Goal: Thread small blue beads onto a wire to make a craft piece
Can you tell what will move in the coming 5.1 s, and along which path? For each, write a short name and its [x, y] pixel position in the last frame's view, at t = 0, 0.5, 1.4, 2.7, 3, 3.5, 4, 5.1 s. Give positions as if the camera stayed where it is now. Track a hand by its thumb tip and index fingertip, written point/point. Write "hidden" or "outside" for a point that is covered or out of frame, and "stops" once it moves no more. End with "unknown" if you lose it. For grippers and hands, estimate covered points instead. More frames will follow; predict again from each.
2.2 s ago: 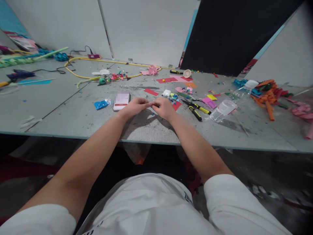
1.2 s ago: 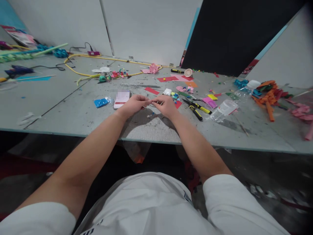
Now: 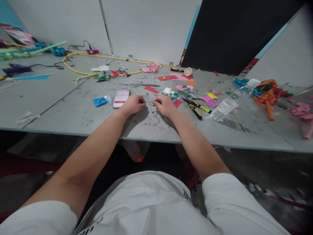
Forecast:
left hand: [144, 105]/[145, 106] [147, 106]/[143, 106] [148, 110]/[147, 109] [152, 104]/[146, 108] [153, 106]/[148, 108] [147, 105]/[145, 106] [146, 110]/[147, 111] [152, 103]/[146, 108]
right hand: [153, 102]/[153, 105] [152, 103]/[153, 106] [151, 102]/[154, 106] [149, 103]/[149, 104] [147, 105]/[152, 105] [151, 102]/[154, 105] stops

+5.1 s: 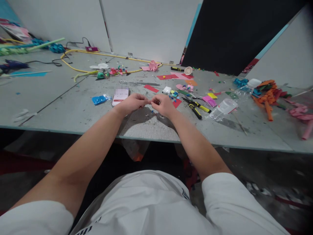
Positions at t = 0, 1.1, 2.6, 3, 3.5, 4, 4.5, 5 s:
left hand: [151, 102]/[145, 106] [150, 107]/[150, 106] [150, 105]/[148, 107] [150, 103]/[146, 105] [149, 104]/[146, 106] [151, 104]/[146, 106] [152, 103]/[150, 104] [149, 110]/[154, 111]
right hand: [151, 103]/[153, 105] [150, 102]/[153, 101] [150, 102]/[151, 103] [148, 102]/[146, 102] [148, 102]/[146, 102] [148, 104]/[149, 102] [151, 97]/[153, 98] [149, 98]/[152, 100]

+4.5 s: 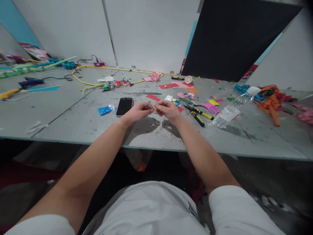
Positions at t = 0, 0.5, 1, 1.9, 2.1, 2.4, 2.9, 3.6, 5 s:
small blue bead: [155, 119] [155, 119] [155, 116] [154, 107] [154, 107] [154, 107] [154, 108] [153, 107] hidden
left hand: [155, 112]/[153, 113] [152, 119]/[157, 119] [154, 117]/[156, 118] [155, 109]/[154, 109] [156, 110]/[155, 110] [156, 110]/[155, 110] [155, 110]/[154, 109] [154, 110]/[154, 108] [154, 119]/[155, 120]
right hand: [154, 106]/[156, 107] [152, 108]/[155, 110] [154, 104]/[157, 108] [155, 108]/[158, 113] [155, 109]/[158, 113] [155, 108]/[157, 113] [154, 108]/[158, 114] [153, 109]/[158, 115] [160, 105]/[164, 110]

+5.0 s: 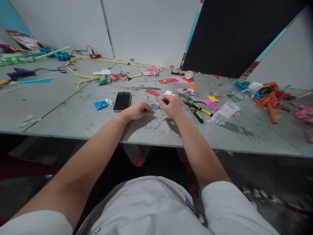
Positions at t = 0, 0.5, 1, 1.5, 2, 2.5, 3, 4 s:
thin wire with blue beads: [156, 105] [160, 104] [151, 104] [152, 103] [154, 104] [149, 105] stops
left hand: [152, 114]/[153, 115] [144, 118]/[145, 118] [153, 104]/[149, 108] [153, 102]/[149, 107] [153, 105]/[148, 108] [154, 109]/[149, 111] stops
right hand: [159, 100]/[163, 105] [163, 98]/[167, 103] [152, 107]/[152, 107] [153, 104]/[152, 108] [153, 103]/[155, 108] [149, 106]/[147, 108] [150, 106]/[148, 107] [150, 107]/[151, 106]

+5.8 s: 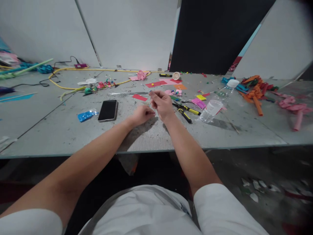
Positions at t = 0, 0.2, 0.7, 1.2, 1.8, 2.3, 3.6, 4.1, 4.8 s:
thin wire with blue beads: [152, 102] [149, 101] [132, 112] [131, 112] [131, 112] [131, 113] [132, 111] [133, 110] [146, 112]
small blue bead: hidden hidden [131, 111] [130, 113] [131, 113] [131, 113] [131, 110] [132, 110] [146, 112]
right hand: [150, 88]/[150, 96] [153, 87]/[150, 98] [136, 116]/[133, 118] [133, 116]/[132, 120] [132, 116]/[132, 120] [131, 116]/[132, 124] [131, 115]/[134, 122] [134, 111]/[138, 119] [151, 113]/[151, 114]

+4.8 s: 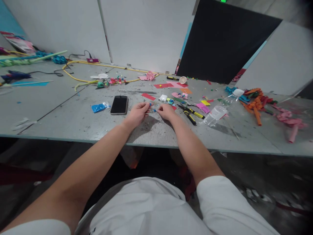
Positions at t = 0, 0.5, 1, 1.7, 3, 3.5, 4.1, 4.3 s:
thin wire with blue beads: [154, 110] [153, 103] [151, 103] stops
small blue bead: [155, 110] [153, 103] [151, 103] [150, 102] stops
left hand: [153, 103]/[151, 108] [150, 104]/[150, 105] [149, 105]/[150, 104] [149, 103]/[149, 102] [152, 104]/[149, 103] [150, 100]/[143, 101] [148, 101]/[139, 100] [148, 101]/[141, 98]
right hand: [158, 112]/[158, 113] [156, 106]/[155, 107] [154, 105]/[154, 106] [151, 104]/[153, 105] [151, 104]/[152, 105] stops

